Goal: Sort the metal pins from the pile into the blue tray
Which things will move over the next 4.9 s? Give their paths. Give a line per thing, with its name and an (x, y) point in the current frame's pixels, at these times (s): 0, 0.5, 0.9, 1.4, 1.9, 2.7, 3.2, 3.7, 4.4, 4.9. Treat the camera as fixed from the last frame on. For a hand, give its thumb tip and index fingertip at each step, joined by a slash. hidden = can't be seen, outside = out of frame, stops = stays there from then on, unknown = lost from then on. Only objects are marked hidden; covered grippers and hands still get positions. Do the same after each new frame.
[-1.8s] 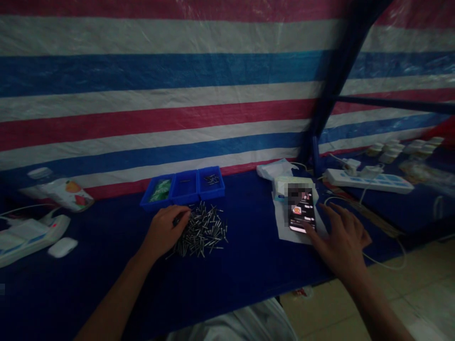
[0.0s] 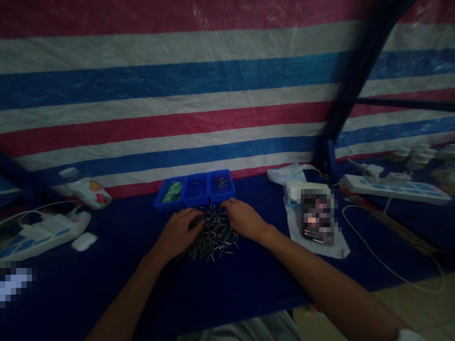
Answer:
metal pin: hidden (206, 211) (210, 205) (216, 198) hidden hidden hidden hidden hidden hidden
right hand: (231, 212)/(221, 208) (214, 218)/(203, 210) (210, 217)/(201, 213) (222, 192)/(223, 200) (227, 210)/(226, 208) (224, 210)/(214, 205) (224, 196)/(231, 206) (230, 215)/(226, 215) (228, 217)/(227, 219) (214, 219)/(209, 217)

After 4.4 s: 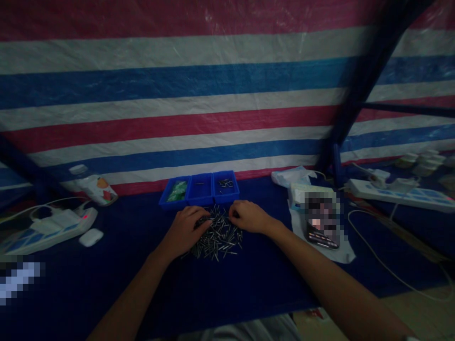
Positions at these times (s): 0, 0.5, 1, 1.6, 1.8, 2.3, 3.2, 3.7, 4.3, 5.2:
metal pin: hidden hidden hidden hidden hidden hidden (211, 211) (227, 195) hidden hidden
left hand: (210, 221)/(212, 216) (209, 218)/(209, 221) (208, 217)/(209, 220) (208, 217)/(208, 220) (209, 218)/(209, 221) (210, 219)/(210, 221) (207, 215)/(209, 217) (201, 212)/(208, 213) (191, 220)/(202, 220) (207, 220)/(211, 221)
right hand: (232, 218)/(231, 220) (218, 219)/(214, 217) (217, 211)/(210, 206) (233, 188)/(232, 195) (226, 209)/(225, 208) (235, 212)/(227, 210) (216, 208)/(219, 216) (229, 194)/(229, 193) (222, 229)/(219, 226) (219, 230)/(220, 229)

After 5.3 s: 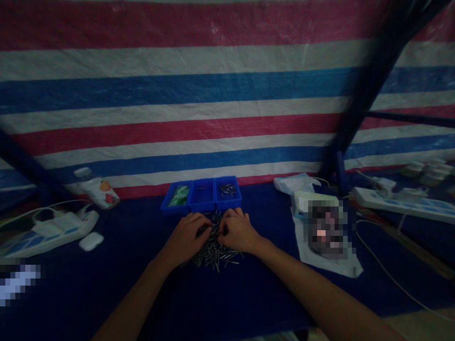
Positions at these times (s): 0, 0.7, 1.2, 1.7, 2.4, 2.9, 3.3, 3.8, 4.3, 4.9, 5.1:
small green circuit board: hidden hidden (195, 217) (201, 216) (210, 215) (209, 217) (208, 221) (208, 217) (209, 219) (207, 214) (176, 196)
left hand: (210, 228)/(213, 227) (208, 219)/(212, 220) (190, 209)/(193, 207) (189, 225)/(198, 222) (207, 220)/(206, 204) (209, 224)/(208, 209) (211, 225)/(208, 209) (208, 221)/(208, 209) (211, 223)/(209, 213) (207, 219)/(207, 217) (174, 199)/(173, 194)
right hand: (221, 236)/(222, 236) (215, 214)/(215, 220) (218, 212)/(214, 209) (218, 219)/(215, 220) (213, 221)/(213, 220) (210, 222)/(214, 225) (211, 224)/(214, 226) (211, 222)/(211, 221) (212, 222)/(212, 223) (211, 220)/(210, 216) (212, 222)/(211, 217)

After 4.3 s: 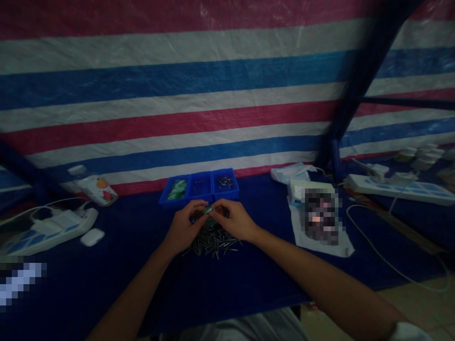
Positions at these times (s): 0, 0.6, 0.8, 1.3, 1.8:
small green circuit board: (208, 210) (205, 206) (173, 190) (179, 187) (179, 187)
left hand: (209, 214)/(208, 205) (205, 211)/(205, 209) (172, 192)/(171, 188) (181, 199)/(177, 191) (187, 201)/(184, 190)
right hand: (210, 213)/(210, 214) (209, 211)/(208, 207) (211, 213)/(209, 209) (211, 221)/(210, 218) (214, 223)/(210, 219)

